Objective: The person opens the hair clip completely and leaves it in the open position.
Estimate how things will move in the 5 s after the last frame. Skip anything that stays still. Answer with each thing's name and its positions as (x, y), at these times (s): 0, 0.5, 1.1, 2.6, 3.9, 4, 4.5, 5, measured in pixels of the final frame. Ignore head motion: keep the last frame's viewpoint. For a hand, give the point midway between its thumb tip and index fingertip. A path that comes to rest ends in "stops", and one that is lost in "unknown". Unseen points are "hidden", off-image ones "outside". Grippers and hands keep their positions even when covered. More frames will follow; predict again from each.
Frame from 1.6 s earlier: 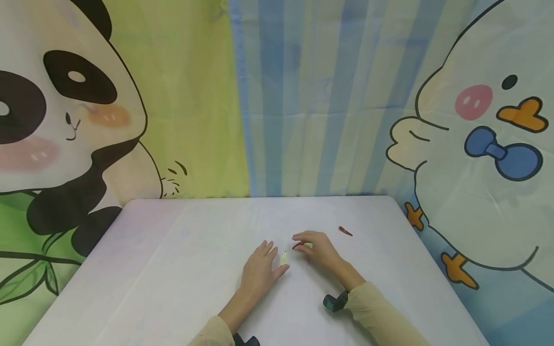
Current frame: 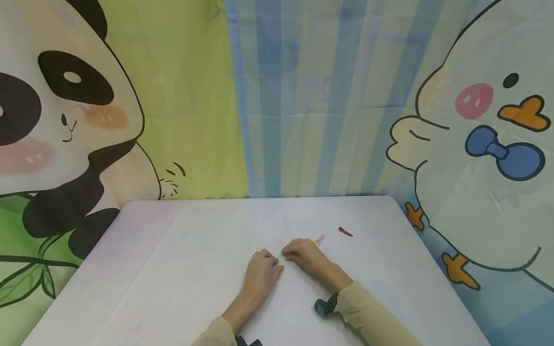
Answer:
light green snap hair clip: (282, 259) (282, 259) (282, 257) (286, 250) (300, 232) (300, 231) (304, 224) (305, 222)
left hand: (278, 265) (278, 266) (277, 264) (280, 255) (291, 232) (292, 231) (295, 225) (295, 222)
right hand: (282, 257) (283, 257) (283, 255) (288, 249) (303, 232) (304, 231) (308, 223) (310, 222)

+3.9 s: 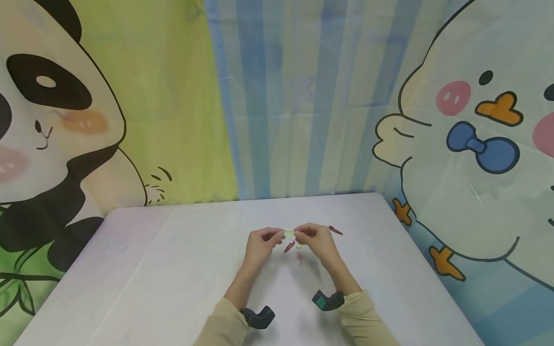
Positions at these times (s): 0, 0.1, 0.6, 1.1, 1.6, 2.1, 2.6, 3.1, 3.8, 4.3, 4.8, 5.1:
light green snap hair clip: (289, 233) (290, 231) (293, 225) (294, 223) (294, 229) (294, 233) (297, 232) (303, 228) (302, 226) (301, 226) (302, 228) (302, 232)
left hand: (281, 233) (282, 232) (285, 225) (285, 222) (286, 228) (286, 234) (289, 233) (297, 229) (296, 229) (295, 228) (295, 231) (295, 235)
right hand: (293, 233) (294, 231) (298, 224) (299, 223) (300, 229) (299, 234) (302, 233) (308, 229) (305, 228) (306, 229) (306, 232) (307, 234)

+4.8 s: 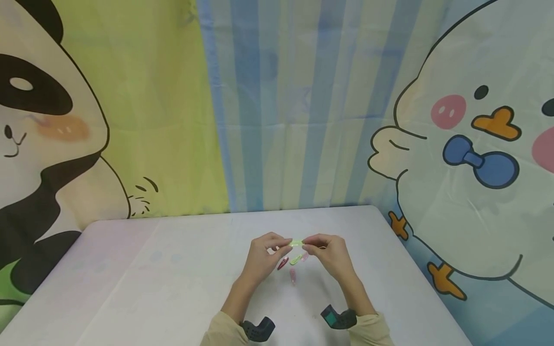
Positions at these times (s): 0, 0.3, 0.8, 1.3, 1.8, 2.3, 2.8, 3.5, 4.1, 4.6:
light green snap hair clip: (297, 243) (297, 247) (303, 255) (307, 261) (308, 264) stops
left hand: (290, 246) (290, 250) (296, 257) (301, 264) stops
right hand: (302, 246) (302, 249) (308, 258) (313, 263) (313, 267) stops

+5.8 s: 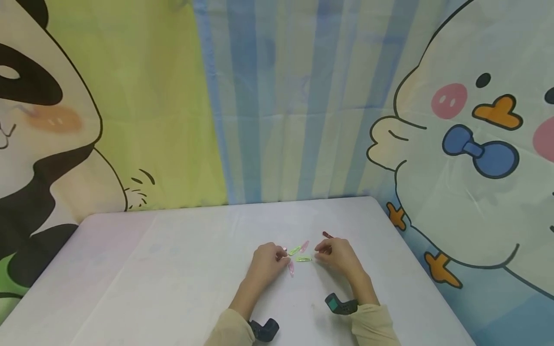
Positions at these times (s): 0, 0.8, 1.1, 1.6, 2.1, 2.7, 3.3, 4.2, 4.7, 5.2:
pink snap hair clip: (291, 268) (291, 268) (291, 268) (292, 267) (292, 267) (293, 265) (294, 267) (296, 267) (301, 269) (302, 270)
left hand: (286, 260) (289, 264) (289, 265) (288, 265) (289, 265) (286, 265) (289, 266) (291, 268) (296, 271) (298, 271)
right hand: (314, 256) (294, 271) (293, 273) (294, 272) (293, 272) (296, 271) (297, 271) (300, 270) (304, 271) (305, 274)

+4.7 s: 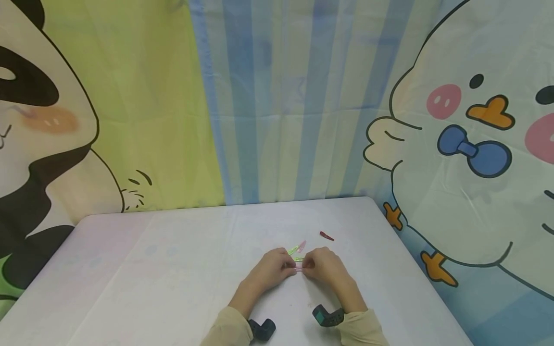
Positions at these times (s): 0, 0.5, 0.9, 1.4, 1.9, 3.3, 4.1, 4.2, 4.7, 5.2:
pink snap hair clip: (299, 269) (299, 270) (300, 270) (301, 270) (301, 270) (302, 247) stops
left hand: (294, 270) (295, 271) (296, 271) (297, 271) (297, 271) (296, 247) (297, 245) (295, 245) (293, 246) (292, 249)
right hand: (302, 271) (303, 273) (303, 274) (304, 273) (305, 273) (305, 246) (305, 242) (304, 242) (304, 244) (304, 247)

